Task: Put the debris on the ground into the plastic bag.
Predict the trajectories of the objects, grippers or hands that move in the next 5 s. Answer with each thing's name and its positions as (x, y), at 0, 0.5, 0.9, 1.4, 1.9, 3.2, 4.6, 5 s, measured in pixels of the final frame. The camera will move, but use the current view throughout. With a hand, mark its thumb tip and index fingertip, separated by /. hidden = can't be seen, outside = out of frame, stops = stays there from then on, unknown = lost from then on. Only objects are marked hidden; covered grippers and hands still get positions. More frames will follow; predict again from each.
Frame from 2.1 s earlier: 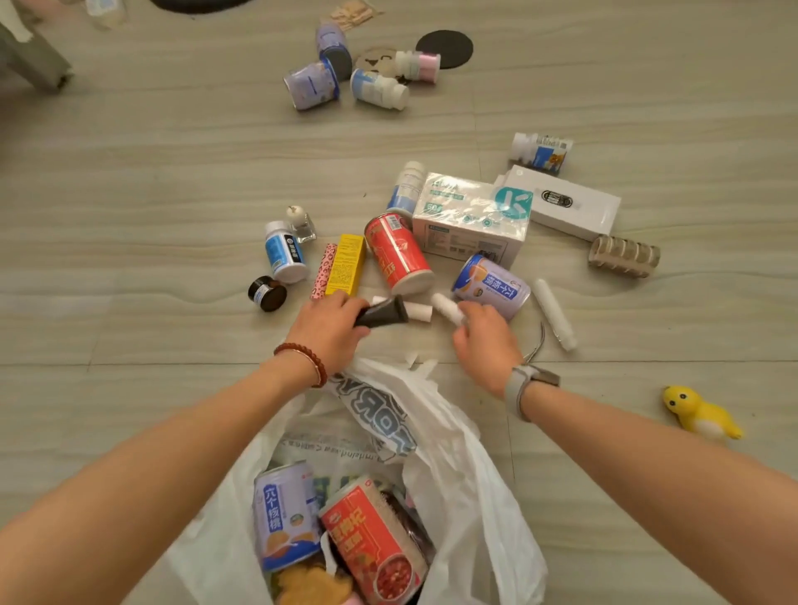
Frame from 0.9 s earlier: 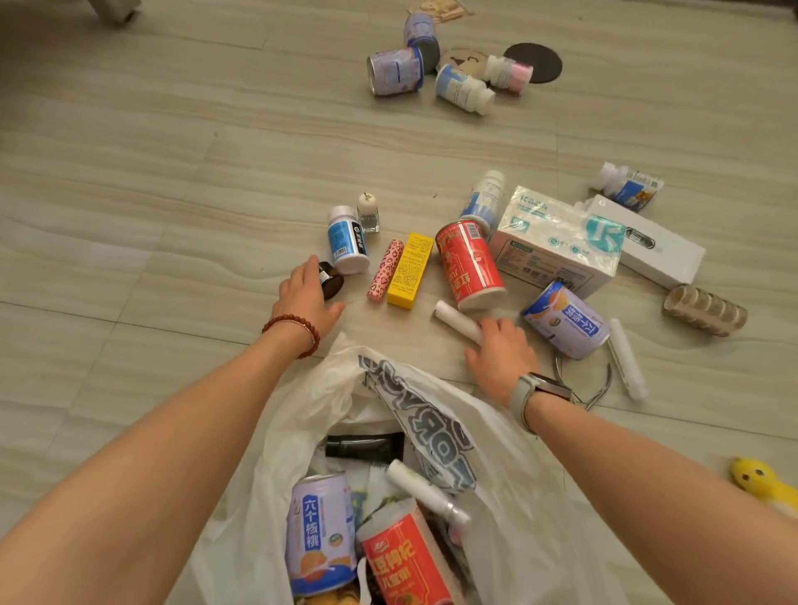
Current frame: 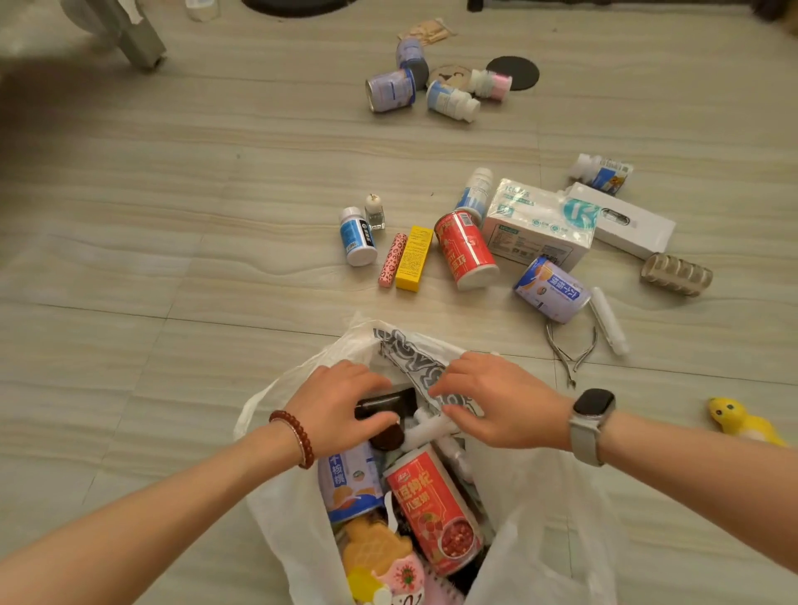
white plastic bag: (418, 480) (418, 480) (418, 480) (418, 480) (418, 480) (423, 472) (442, 466) (442, 466)
red can: (465, 250) (465, 250) (460, 239) (441, 264) (372, 404) hidden (412, 383) (412, 383)
lavender drink can: (551, 289) (547, 286) (538, 287) (511, 266) (447, 404) (488, 412) stops
metal cuticle nippers: (571, 353) (571, 353) (571, 353) (571, 353) (571, 353) (571, 353) (567, 368) (548, 289)
long white tube: (608, 321) (608, 321) (608, 321) (608, 321) (608, 321) (608, 321) (633, 329) (602, 267)
left hand: (402, 411)/(397, 380) (470, 252)/(444, 240) (491, 248)/(433, 243) (469, 278)/(433, 241) (392, 439)/(351, 364) (452, 413)/(459, 371) (529, 373)/(540, 371) (536, 258)/(531, 256)
right hand: (438, 398)/(423, 384) (552, 294)/(577, 263) (536, 309)/(567, 272) (509, 276)/(530, 270) (442, 430)/(463, 379) (523, 429)/(505, 408) (644, 345)/(644, 340) (616, 295)/(617, 281)

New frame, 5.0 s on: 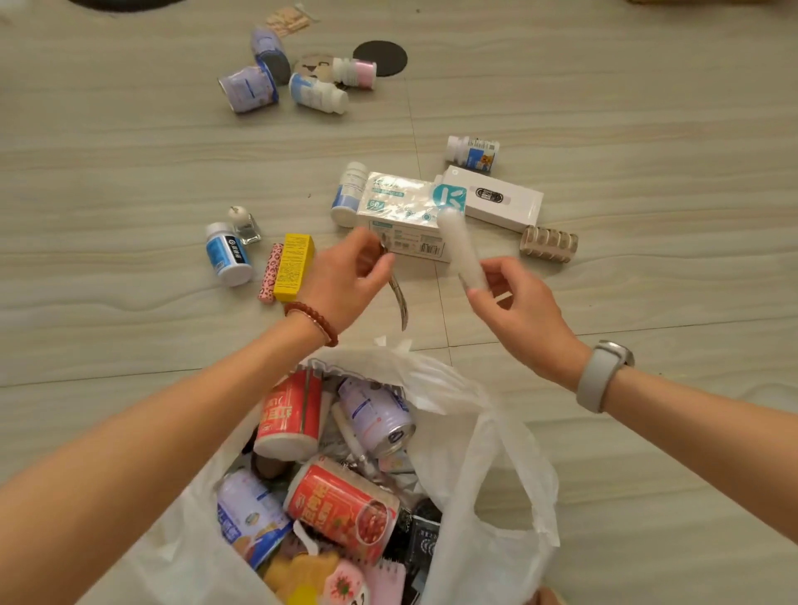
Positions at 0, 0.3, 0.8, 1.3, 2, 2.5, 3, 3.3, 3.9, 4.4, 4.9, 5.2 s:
white plastic bag: (355, 486) (355, 486) (355, 486) (355, 486) (355, 486) (355, 486) (355, 486) (363, 498) (384, 469) (364, 474) (301, 489) (185, 501)
metal cuticle nippers: (395, 289) (302, 469) (303, 515) stops
long white tube: (461, 253) (380, 440) (364, 453) stops
white and teal tissue pack: (409, 215) (409, 215) (409, 215) (409, 215) (415, 219) (324, 417) (296, 517) (342, 495) (434, 430) (202, 427) stops
yellow duck toy: (621, 379) (621, 379) (621, 379) (575, 343) (536, 323) (446, 294) (367, 528) (367, 528) hidden hidden hidden hidden
left hand: (389, 256)/(384, 255) (312, 436)/(299, 446) (383, 390)/(383, 366) (443, 279)/(444, 226) (430, 260)/(432, 176) (340, 493)/(326, 357) (294, 591)/(309, 459) (360, 563)/(365, 444) (409, 476)/(457, 446) (329, 380)/(300, 308) (172, 343)/(191, 340) outside
right hand: (468, 283)/(467, 268) (388, 471)/(382, 447) (483, 363)/(472, 332) (580, 350)/(577, 326) (540, 343)/(532, 311) (432, 280)/(434, 252) (392, 421)/(385, 384) (468, 396)/(470, 400) (498, 309)/(485, 311) (436, 353)/(429, 317) (328, 419)/(343, 318) (171, 412)/(166, 316)

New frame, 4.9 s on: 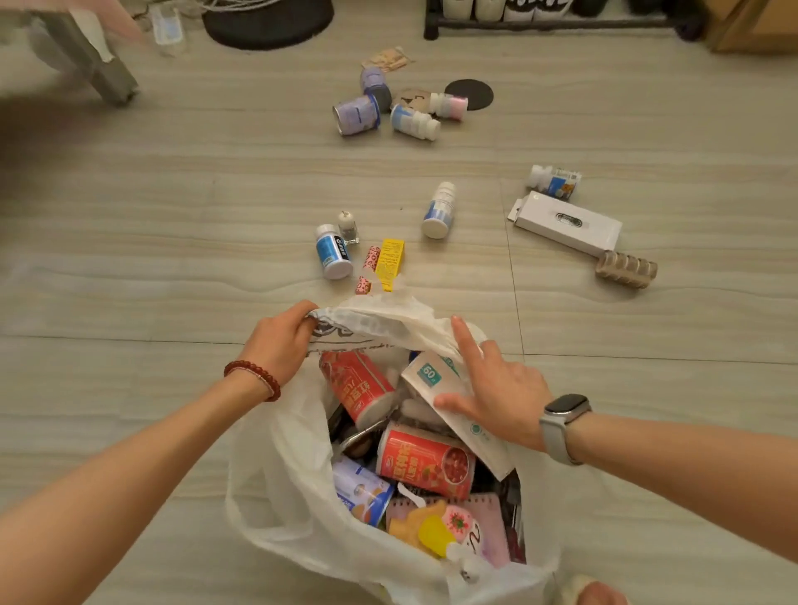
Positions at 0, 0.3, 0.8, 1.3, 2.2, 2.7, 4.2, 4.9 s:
white plastic bag: (393, 455) (294, 449) (250, 410) stops
white bottle with blue and black label: (333, 251) (333, 251) (333, 251) (333, 251) (271, 203) (168, 443) hidden hidden
small yellow box: (390, 262) (390, 262) (390, 262) (390, 262) (374, 248) (221, 389) hidden (197, 421)
small glass bottle with white cap: (348, 228) (348, 228) (348, 228) (348, 228) (348, 228) (348, 228) (358, 218) (175, 356)
pink leopard-print tube: (368, 269) (368, 269) (368, 269) (368, 269) (368, 269) (368, 269) (403, 260) (238, 237)
left hand: (308, 313)/(318, 314) (151, 327)/(161, 328) (177, 309)/(184, 264) (256, 233)/(256, 224) (287, 213)/(242, 176) (201, 428)/(141, 422) (360, 232)/(352, 221) (223, 368)/(194, 357)
right hand: (431, 392)/(452, 307) (304, 369)/(308, 290) (248, 342)/(239, 307) (359, 234)/(374, 232) (371, 226)/(371, 215) (192, 371)/(162, 348) (413, 281)/(400, 264) (252, 263)/(218, 241)

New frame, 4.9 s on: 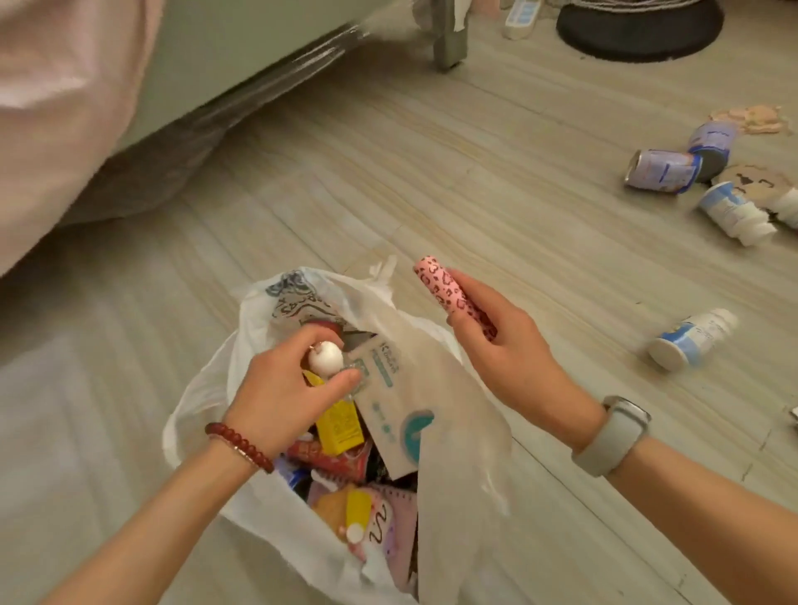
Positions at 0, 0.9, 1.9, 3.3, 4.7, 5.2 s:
white plastic bag: (343, 437) (343, 437) (364, 406) (479, 373) (388, 397) (381, 406)
small glass bottle with white cap: (330, 363) (244, 511) (244, 511) (244, 511) (244, 511) hidden
pink leopard-print tube: (451, 296) (355, 458) stops
white bottle with light blue label: (692, 339) (692, 339) (692, 339) (719, 332) (279, 526) hidden
long white fitness band box: hidden hidden hidden outside (319, 487) (285, 500)
left hand: (362, 373)/(348, 351) (341, 582)/(338, 559) (333, 566)/(346, 538) (703, 349)/(687, 304) (187, 470)/(200, 492) (163, 479)/(177, 474)
right hand: (446, 303)/(433, 263) (408, 541)/(393, 507) (480, 434)/(432, 450) outside (292, 427)/(299, 438) (315, 477)/(290, 427)

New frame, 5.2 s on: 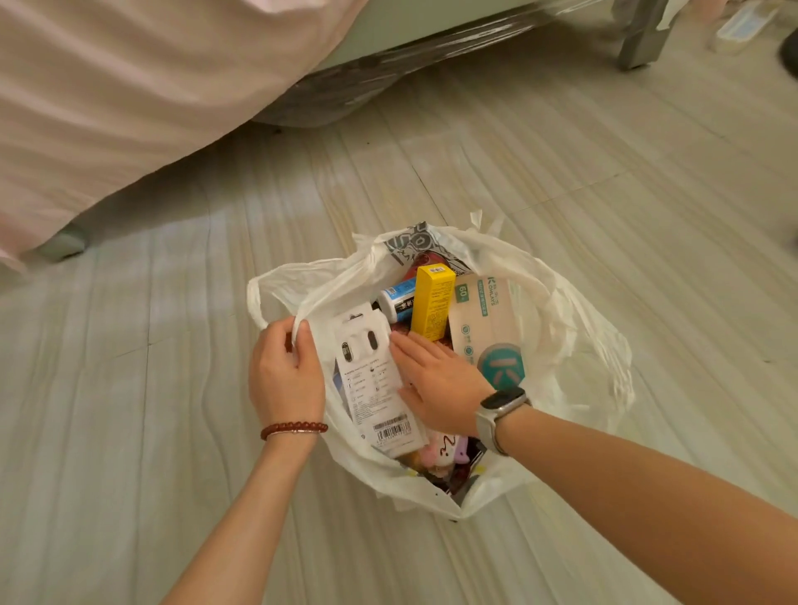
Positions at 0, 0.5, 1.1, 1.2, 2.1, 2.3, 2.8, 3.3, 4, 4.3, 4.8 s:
white plastic bag: (443, 368) (415, 373) stops
white bottle with blue and orange label: outside outside outside outside outside outside (434, 320) (426, 368) stops
beige hair claw clip: outside outside outside outside outside outside (639, 347) (471, 386) hidden hidden hidden
left hand: (300, 321)/(305, 326) (475, 315)/(453, 270) outside outside outside outside (472, 322)/(447, 302) (440, 368)/(423, 330) unknown
right hand: (397, 379)/(387, 333) (558, 321)/(527, 299) outside outside outside outside (606, 315)/(613, 261) (494, 387)/(469, 348) unknown

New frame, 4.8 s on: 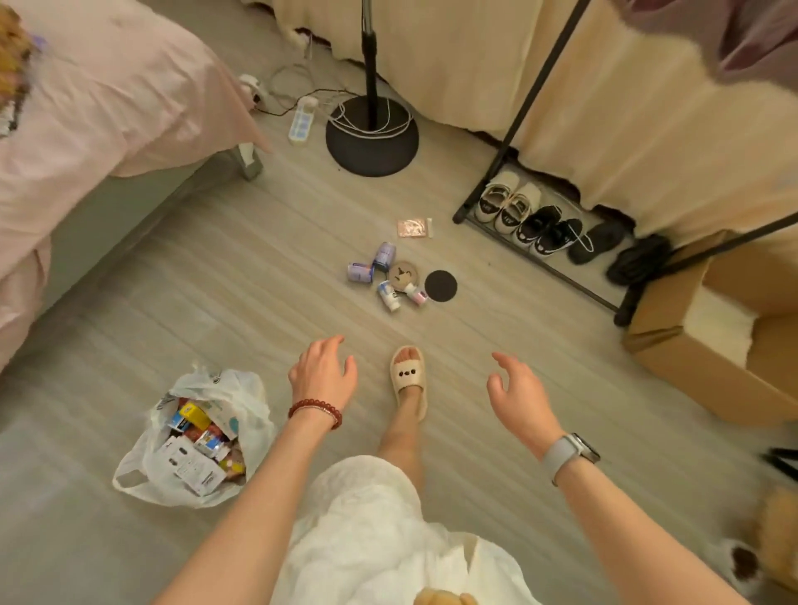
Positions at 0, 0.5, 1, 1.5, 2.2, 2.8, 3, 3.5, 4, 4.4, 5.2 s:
white bottle with blue cartoon label: (389, 296) (389, 296) (389, 296) (380, 293) (246, 409) (207, 456) (219, 448) (212, 440) (212, 440) (212, 440) hidden
white bottle with pink label: (415, 294) (415, 294) (415, 294) (413, 284) (278, 329) (212, 406) (217, 415) (194, 426) (194, 426) (194, 426) hidden
left hand: (347, 354)/(338, 334) (393, 253)/(382, 251) (397, 291)/(382, 291) (385, 295)/(373, 298) (248, 394)/(244, 412) (196, 453)/(196, 474) (206, 446)/(205, 464) (208, 431)/(190, 447) (187, 401)/(181, 399) (273, 309)/(266, 308) (364, 278)/(358, 259)
right hand: (493, 374)/(493, 353) (476, 229)/(472, 226) (423, 282)/(425, 275) (412, 290)/(416, 285) (278, 339)/(281, 332) (197, 416)/(201, 404) (202, 423)/(206, 411) (201, 408)/(188, 408) (213, 356)/(212, 354) (330, 276)/(331, 274) (399, 255)/(379, 245)

